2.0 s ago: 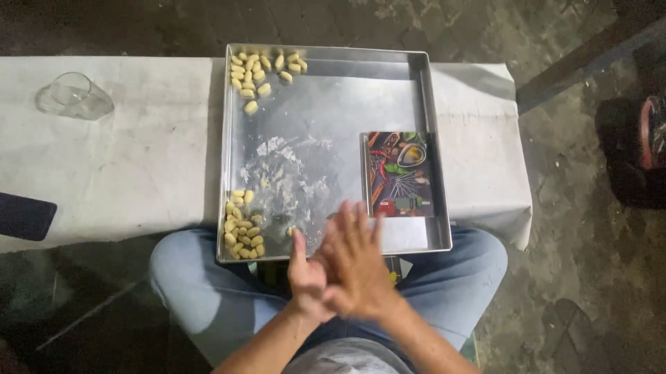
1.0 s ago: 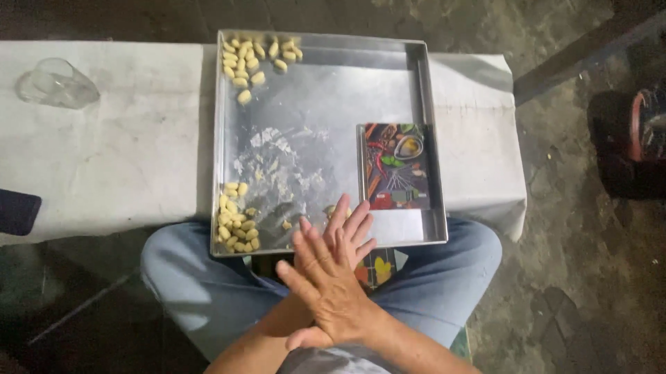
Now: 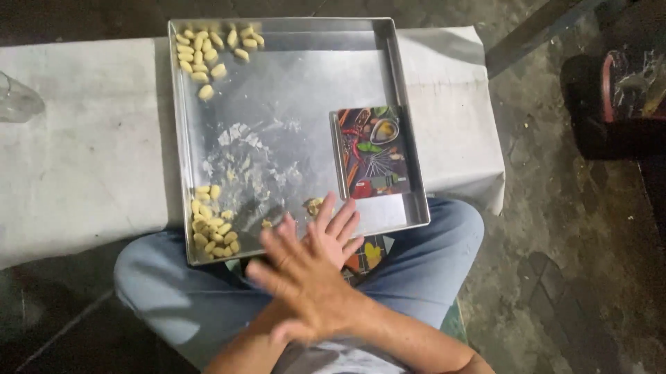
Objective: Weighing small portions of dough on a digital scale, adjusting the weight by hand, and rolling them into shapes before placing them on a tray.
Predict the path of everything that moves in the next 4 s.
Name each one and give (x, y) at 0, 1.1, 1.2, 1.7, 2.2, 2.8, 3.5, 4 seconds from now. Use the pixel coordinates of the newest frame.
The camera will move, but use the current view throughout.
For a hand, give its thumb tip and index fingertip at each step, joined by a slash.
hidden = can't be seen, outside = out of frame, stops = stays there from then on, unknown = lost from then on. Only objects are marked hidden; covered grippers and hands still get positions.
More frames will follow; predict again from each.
left hand: (289, 219)/(332, 192) (280, 221)/(326, 201) (286, 232)/(326, 198) (290, 278)/(316, 200) (250, 203)/(296, 185) (198, 191)/(232, 166) (250, 222)/(252, 213) (203, 199)/(202, 202)
right hand: (274, 342)/(254, 265) (291, 265)/(298, 211) (270, 328)/(253, 261) (277, 289)/(272, 223) (361, 197)/(359, 153) (332, 218)/(336, 187) (308, 227)/(306, 216) (304, 233)/(306, 224)

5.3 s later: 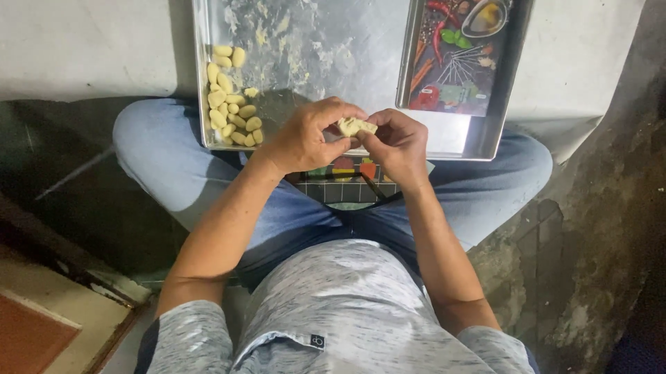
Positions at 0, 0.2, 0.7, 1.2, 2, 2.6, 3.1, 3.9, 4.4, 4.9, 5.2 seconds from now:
rough lump of yellow dough: (351, 127) (345, 126) (336, 116) (340, 111) (340, 110) (353, 100) (351, 98) stops
small dough portion: hidden (368, 132) (450, 64) (464, 58) (464, 58) (460, 57) (424, 79) (361, 120) (374, 123) (373, 126) (366, 123)
left hand: (356, 139)/(367, 113) (352, 134)/(365, 117) (341, 125)/(345, 101) (349, 121)/(352, 97) (347, 119)/(350, 98) (350, 115)/(352, 90) (363, 123)/(365, 98) (357, 132)/(363, 106) (356, 123)/(361, 108) (350, 123)/(354, 120) (354, 124)/(373, 119)
right hand: (357, 132)/(362, 128) (360, 136)/(365, 133) (467, 63)/(473, 47) (375, 131)/(372, 123) (375, 128)/(371, 119) (443, 71)/(455, 58) (385, 93)/(382, 97) (369, 118)/(361, 115) (377, 125)/(370, 118) (378, 131)/(371, 115) (366, 136)/(366, 117)

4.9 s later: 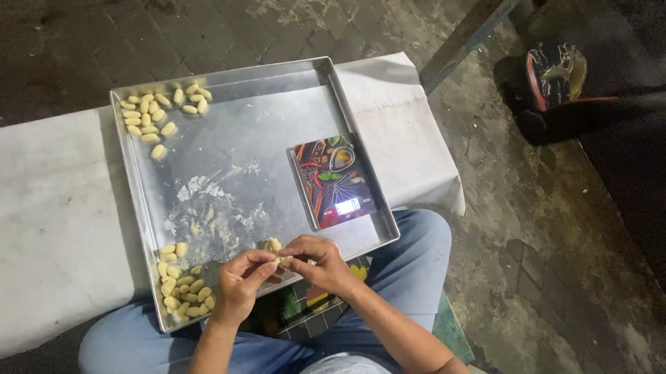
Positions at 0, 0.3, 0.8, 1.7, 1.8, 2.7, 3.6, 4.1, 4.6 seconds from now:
left hand: (273, 264)/(276, 260) (274, 263)/(291, 253) (274, 260)/(280, 249) (276, 258)/(275, 246) (276, 256)/(277, 247) (272, 258)/(279, 246) (274, 254)/(277, 249) (272, 252)/(271, 247) (281, 260)/(279, 250)
right hand: (286, 262)/(279, 253) (281, 269)/(274, 257) (281, 262)/(280, 257) (277, 257)/(278, 257) (275, 256)/(278, 259) (273, 255)/(276, 257) (279, 264)/(278, 253) stops

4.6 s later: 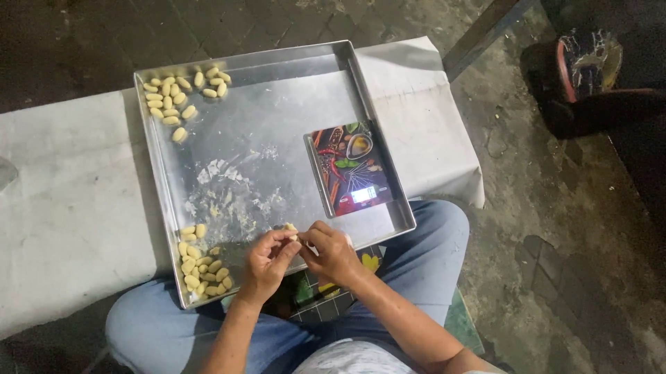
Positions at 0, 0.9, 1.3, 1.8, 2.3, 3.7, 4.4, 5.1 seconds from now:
small dough portion: (295, 238) (298, 245) (299, 242) (296, 244) (295, 245) (299, 255) (296, 243) (290, 240)
left hand: (297, 244)/(295, 235) (294, 246)/(296, 239) (291, 244)/(292, 237) (294, 248)/(296, 240) (293, 245)/(292, 241) (294, 247)/(306, 255) (296, 244)/(303, 247) (284, 241)/(293, 243)
right hand: (296, 244)/(298, 239) (294, 254)/(293, 241) (298, 247)/(294, 243) (303, 251)/(298, 243) (300, 247)/(298, 243) (292, 267)/(285, 248) (297, 254)/(293, 243) (293, 246)/(297, 240)

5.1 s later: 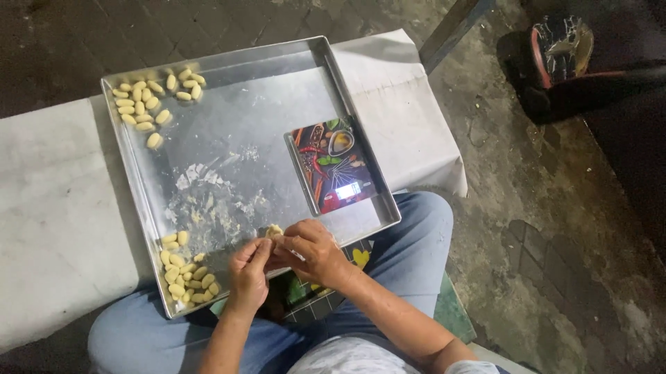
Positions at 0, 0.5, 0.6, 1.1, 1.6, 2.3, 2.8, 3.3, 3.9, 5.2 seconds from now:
small dough portion: (273, 241) (278, 241) (279, 240) (282, 242) (277, 242) (281, 246) (280, 249) (278, 249) (286, 237) (287, 208)
left hand: (268, 243)/(277, 244) (277, 249)/(279, 231) (279, 249)/(280, 232) (283, 245)/(279, 242) (273, 243)/(271, 241) (288, 250)/(282, 238) (291, 258)/(286, 242) (281, 249)/(287, 242) (282, 243)/(283, 233) (285, 209)/(286, 206)
right hand: (276, 247)/(279, 241) (280, 242)/(278, 240) (284, 242)/(282, 236) (284, 244)/(282, 240) (281, 245)/(281, 241) (282, 245)/(283, 239) (284, 251)/(284, 259) (282, 248)/(280, 254) (287, 236)/(290, 247) (292, 215)/(294, 223)

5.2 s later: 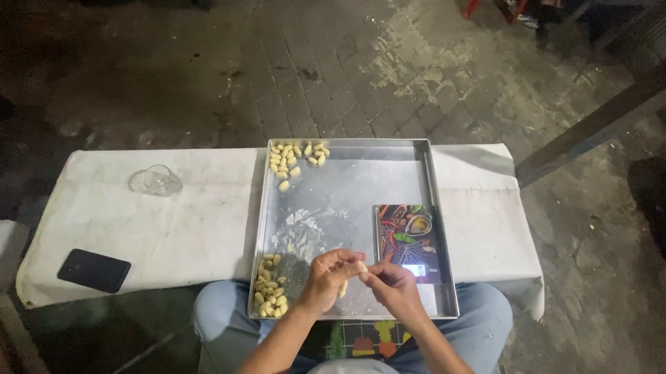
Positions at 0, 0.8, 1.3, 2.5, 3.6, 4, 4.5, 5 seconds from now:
small dough portion: (361, 267) (357, 277) (349, 276) (349, 288) (351, 282) (350, 280) (351, 286) (349, 287)
left hand: (360, 267)/(361, 265) (354, 280)/(356, 277) (350, 282)/(355, 277) (343, 289)/(355, 284) (346, 290)/(352, 270) (344, 285)/(347, 277) stops
right hand: (363, 274)/(362, 280) (359, 283)/(360, 279) (353, 280)/(350, 274) (346, 293)/(356, 307) (352, 282)/(348, 301) (351, 283)/(347, 283) (355, 282)/(350, 289) (346, 288)/(346, 296)

